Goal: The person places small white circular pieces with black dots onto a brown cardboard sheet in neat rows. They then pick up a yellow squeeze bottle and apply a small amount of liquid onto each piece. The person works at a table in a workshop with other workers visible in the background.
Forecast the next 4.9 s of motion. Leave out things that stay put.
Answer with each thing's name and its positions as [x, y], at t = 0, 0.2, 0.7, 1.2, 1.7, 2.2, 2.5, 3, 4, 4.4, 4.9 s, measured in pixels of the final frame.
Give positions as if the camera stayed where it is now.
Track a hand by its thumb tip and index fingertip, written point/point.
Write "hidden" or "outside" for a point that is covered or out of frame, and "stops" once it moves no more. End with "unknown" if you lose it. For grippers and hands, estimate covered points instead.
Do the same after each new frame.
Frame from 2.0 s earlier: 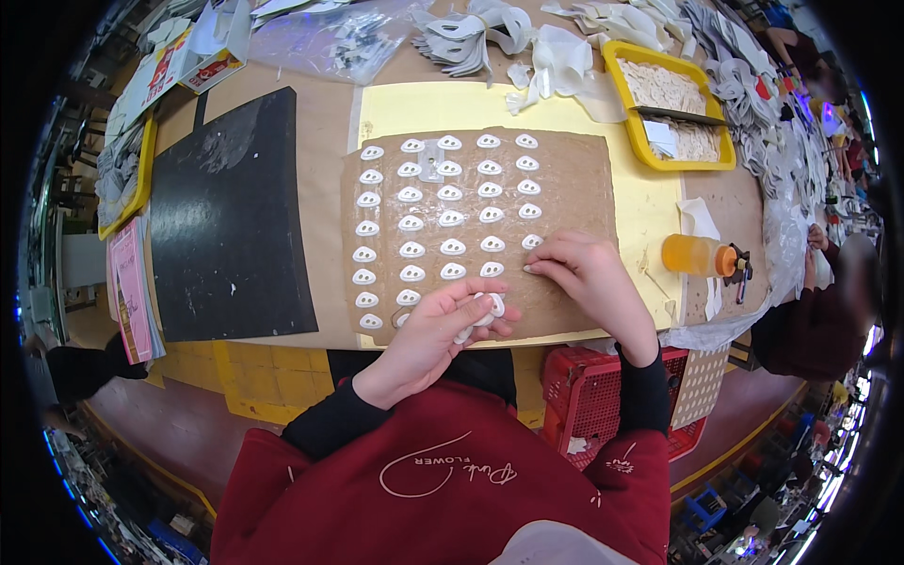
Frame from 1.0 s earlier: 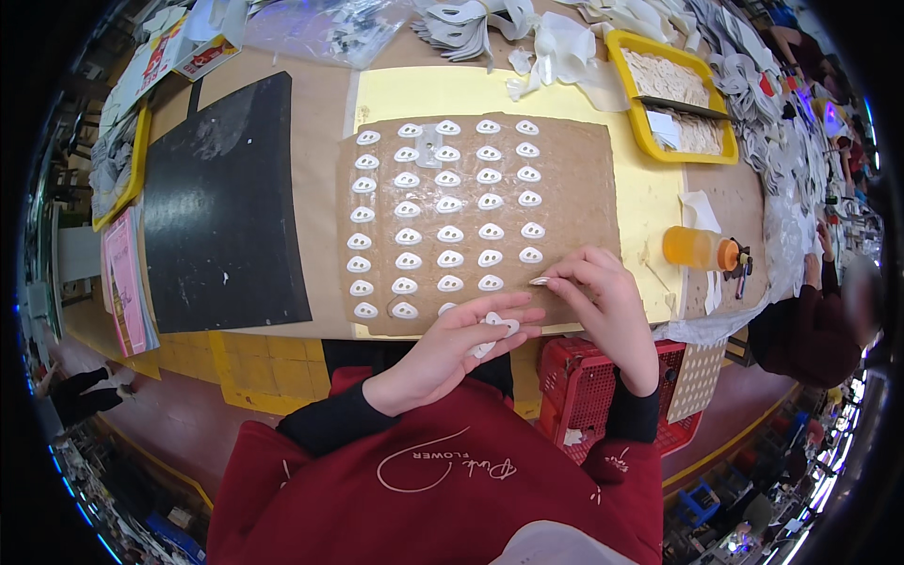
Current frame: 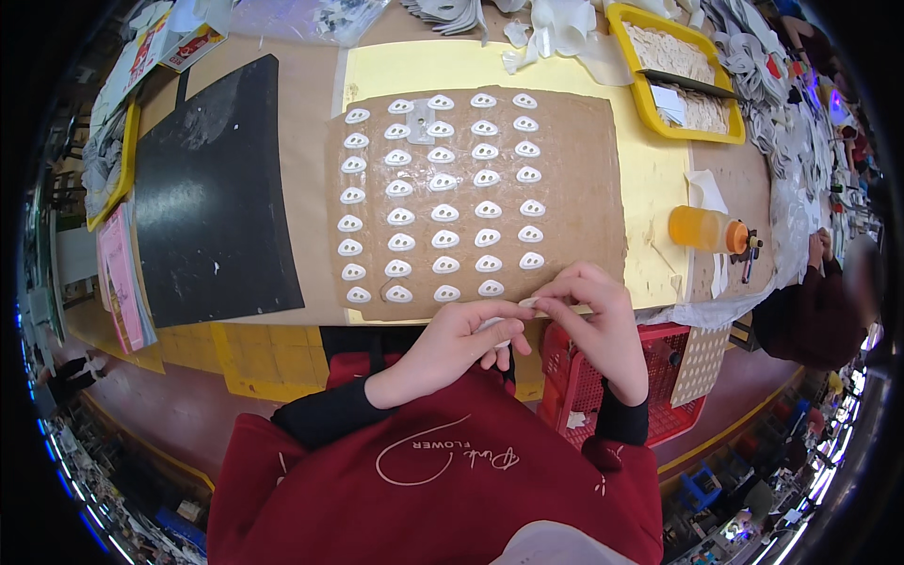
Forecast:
brown cardboard sheet: [473, 198] [473, 198] [473, 198] [473, 198] [473, 198] [473, 198] [473, 198] [479, 200] [416, 202] stops
small white two-hole piece: [531, 234] [531, 234] [531, 234] [531, 234] [531, 234] [531, 234] [531, 234] [538, 232] [464, 244] stops
small white two-hole piece: [531, 261] [531, 261] [531, 261] [531, 261] [531, 261] [531, 261] [531, 261] [538, 259] [464, 275] stops
small white two-hole piece: [527, 302] [531, 299] [528, 307] [527, 300] [525, 293] [523, 296] [521, 298] [530, 291] [459, 303] stops
small white two-hole piece: hidden hidden hidden hidden [453, 253] [529, 300] [574, 256] [624, 221] [626, 230] [600, 220] [563, 206]
handful of small white pieces: [496, 333] [489, 347] [486, 314] [488, 318] [456, 271] [481, 301] hidden hidden hidden [238, 243] [317, 256]
left hand: [514, 319]/[531, 318] [505, 319]/[530, 324] [517, 311]/[523, 317] [514, 319]/[527, 320] [455, 255]/[470, 246] [519, 308]/[519, 309] [508, 287]/[521, 286] [352, 243]/[335, 208] [212, 220]/[234, 204] [222, 214]/[239, 182] [319, 227]/[335, 196]
right hand: [546, 305]/[542, 296] [552, 305]/[549, 291] [534, 323]/[537, 302] [546, 323]/[538, 306] [534, 300]/[539, 289] [534, 311]/[535, 288] [586, 259]/[584, 250] [635, 223]/[625, 225] [638, 232]/[628, 222] [645, 222]/[634, 204] [577, 213]/[571, 202]

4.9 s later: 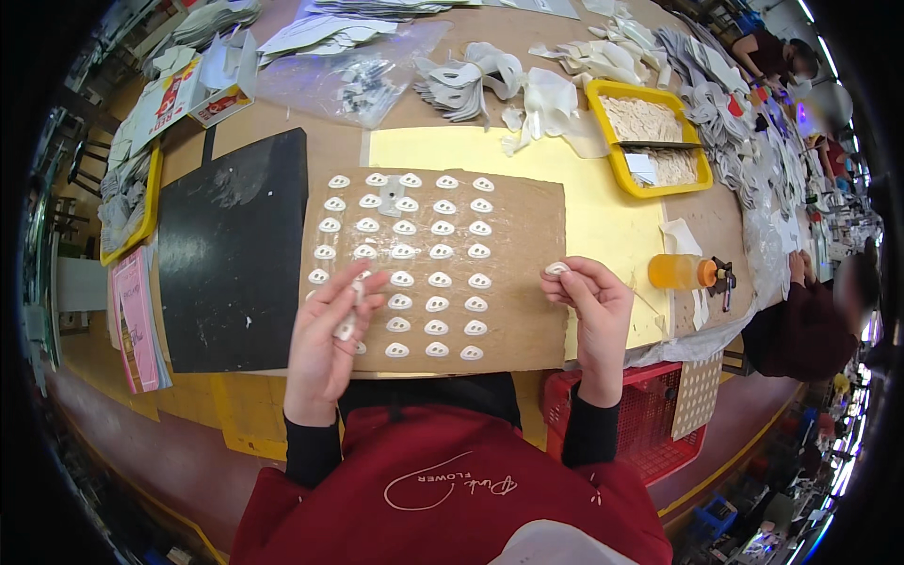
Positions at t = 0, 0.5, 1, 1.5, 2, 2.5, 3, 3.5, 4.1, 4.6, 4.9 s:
small white two-hole piece: [557, 268] [522, 193] stops
small white two-hole piece: hidden [484, 313] [498, 316] [496, 301] [512, 290] [554, 192] [569, 180] [566, 189] [512, 207] stops
handful of small white pieces: [349, 316] [455, 331] [460, 329] [455, 320] [466, 336] [485, 352] [480, 355] [476, 349] [474, 342] [472, 336] [469, 337]
left hand: [353, 291]/[363, 264] [477, 315]/[485, 311] [489, 320]/[497, 315] [484, 305]/[488, 295] [488, 307]/[504, 293] [508, 326]/[514, 296] [502, 323]/[522, 317] [497, 314]/[503, 314] [498, 320]/[495, 323] [500, 325]/[501, 331] [498, 325]/[502, 329]
right hand: [568, 273]/[563, 264] [531, 199]/[534, 195] [522, 194]/[529, 194] [534, 189]/[551, 179] [519, 291]/[515, 281] [559, 190]/[556, 188] [576, 178]/[564, 168] [569, 190]/[565, 186] [521, 207]/[520, 200] [521, 208]/[524, 200] [522, 213]/[524, 206]

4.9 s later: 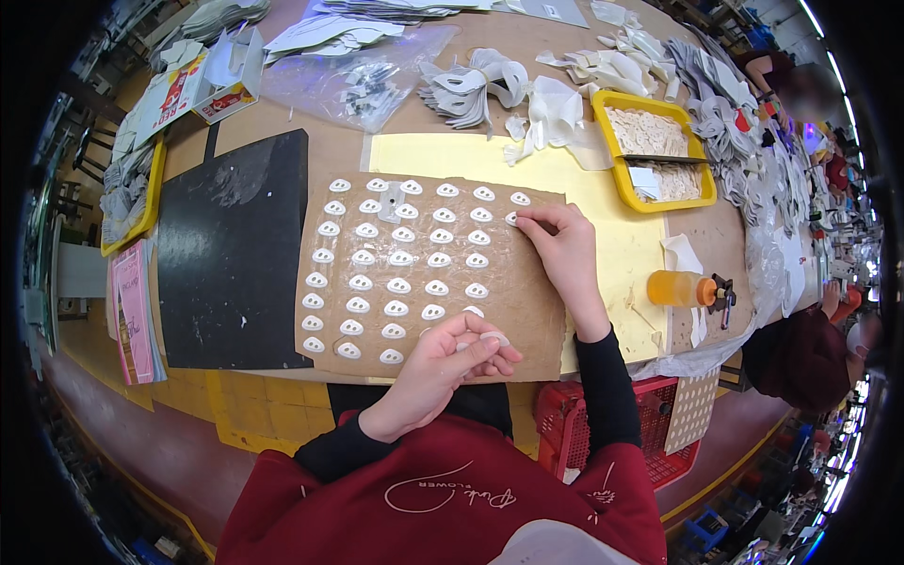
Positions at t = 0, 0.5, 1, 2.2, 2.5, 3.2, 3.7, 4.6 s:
small white two-hole piece: [494, 339] [488, 312] [494, 325] [510, 242] stops
small white two-hole piece: hidden hidden hidden hidden [466, 333] [492, 334] [515, 300] [509, 264]
handful of small white pieces: [463, 347] [445, 326] [454, 332] [457, 351] [458, 351] hidden hidden hidden
left hand: [493, 337]/[496, 341] [475, 317]/[481, 314] [484, 323]/[495, 301] [475, 332]/[477, 286] [474, 325]/[469, 272] [483, 329]/[493, 303] [472, 321]/[482, 300] [439, 304]/[469, 293]
right hand: [523, 223]/[524, 217] [510, 304]/[504, 285] [507, 335]/[499, 313] [522, 244]/[527, 243] [525, 248]/[534, 238] [510, 335]/[504, 314] [524, 304]/[525, 301] [520, 263]/[528, 258]

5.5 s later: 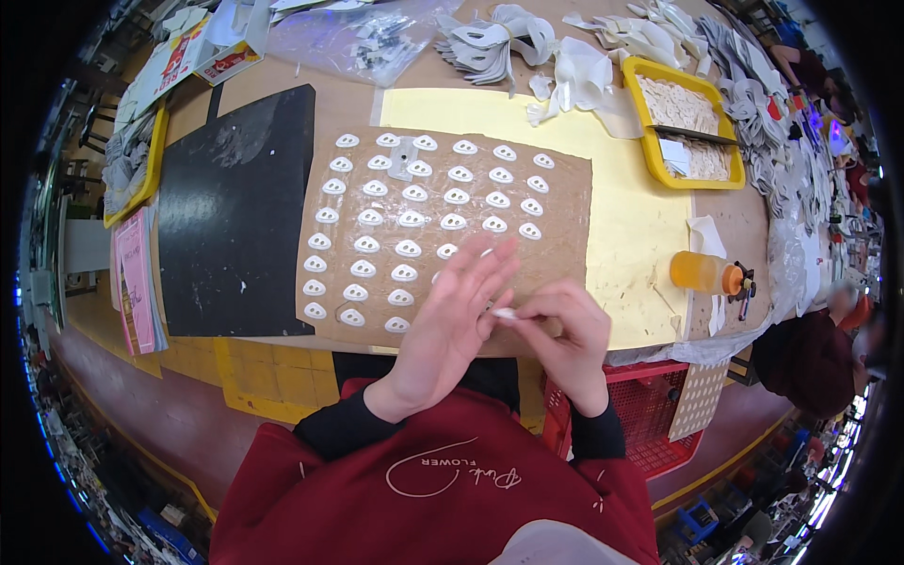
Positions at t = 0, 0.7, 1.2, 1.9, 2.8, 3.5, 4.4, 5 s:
small white two-hole piece: [504, 314] [526, 264] stops
handful of small white pieces: hidden hidden hidden hidden [647, 90] [672, 85] [476, 305] [475, 295]
left hand: [453, 277]/[488, 238] [502, 307]/[509, 285] [519, 316]/[526, 274] [536, 320]/[541, 286] [520, 351]/[541, 325] [509, 318]/[531, 293] [474, 259]/[511, 253] [468, 253]/[508, 249]
right hand: [508, 326]/[514, 305] [542, 274]/[542, 268] [540, 265]/[541, 256] [686, 121]/[694, 112] [647, 102]/[647, 91] [673, 91]/[670, 81] [508, 319]/[478, 297] [504, 342]/[472, 317]

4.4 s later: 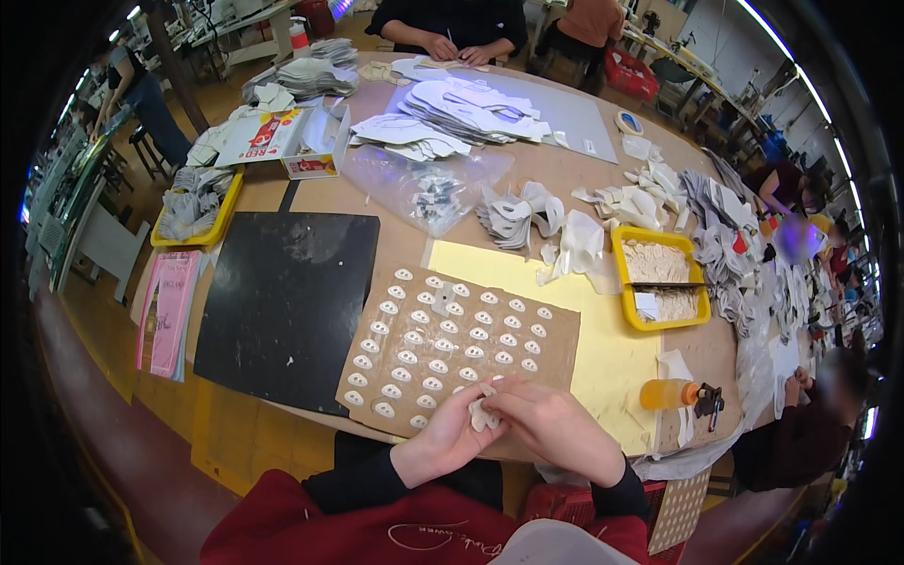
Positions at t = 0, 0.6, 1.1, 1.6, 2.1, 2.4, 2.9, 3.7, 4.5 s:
small white two-hole piece: hidden hidden hidden [548, 409] [540, 401] [530, 420] [519, 408] stops
small white two-hole piece: hidden hidden hidden hidden hidden hidden hidden [478, 412] [509, 455]
handful of small white pieces: [484, 412] [486, 404] [484, 413] [478, 417] [490, 407] [489, 427] [425, 431] [472, 432] [495, 463]
left hand: [486, 380]/[513, 379] [482, 374]/[512, 375] [487, 383]/[511, 387] [490, 381]/[493, 401] [523, 403]/[512, 422] [515, 425]/[514, 424] [442, 408]/[466, 413] [488, 416]/[504, 407] [494, 465]/[519, 443]
right hand: [510, 422]/[489, 404] [506, 437]/[484, 417] [509, 436]/[495, 419] [556, 412]/[553, 399] [541, 409]/[540, 393] [531, 427]/[530, 415] [529, 415]/[532, 408] [524, 409]/[529, 398] [514, 460]/[514, 460]

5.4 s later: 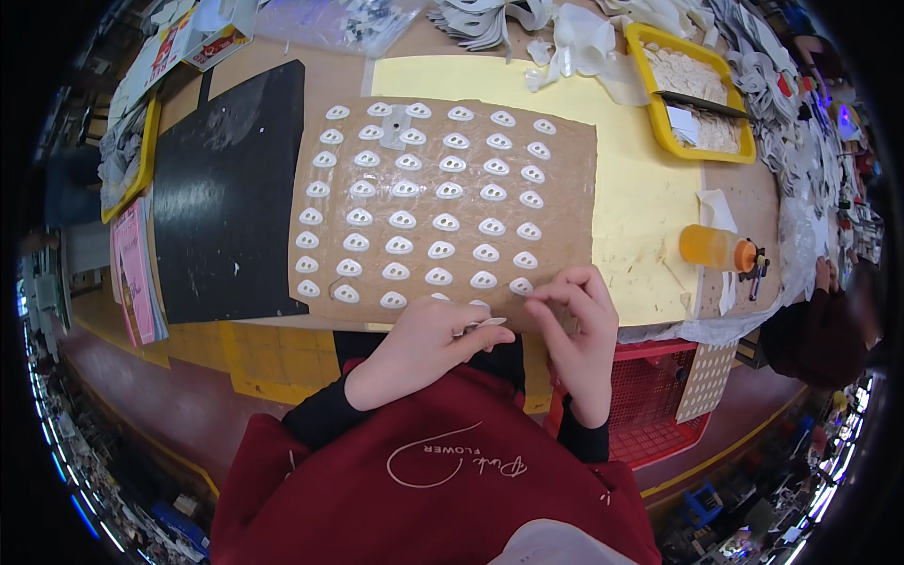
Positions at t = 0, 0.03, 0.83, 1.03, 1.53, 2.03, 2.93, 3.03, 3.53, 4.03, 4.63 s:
small white two-hole piece: [493, 322] [496, 323] [520, 307] [517, 308] [510, 311] [514, 304] stops
small white two-hole piece: hidden hidden hidden hidden hidden hidden [528, 292] [530, 290] [593, 257] [607, 206] [516, 253]
handful of small white pieces: [473, 329] [473, 330] [478, 319] [482, 323] [425, 267] [463, 293] [468, 305] [468, 307] [471, 315] [454, 262] [476, 260]
left hand: [499, 335]/[486, 342] [501, 336]/[486, 342] [506, 314]/[510, 315] [504, 323]/[508, 319] [446, 253]/[470, 256] [486, 294]/[504, 265] [517, 309]/[529, 294] [514, 305]/[528, 304] [494, 274]/[527, 269] [473, 251]/[488, 226] [513, 263]/[513, 252]
right hand: [525, 309]/[534, 297] [522, 316]/[530, 303] [519, 317]/[520, 294] [521, 329]/[521, 311] [520, 320]/[525, 314] [522, 312]/[542, 286] [545, 307]/[533, 289] [544, 309]/[532, 292] [588, 268]/[597, 240] [606, 216]/[602, 189] [520, 267]/[519, 238]

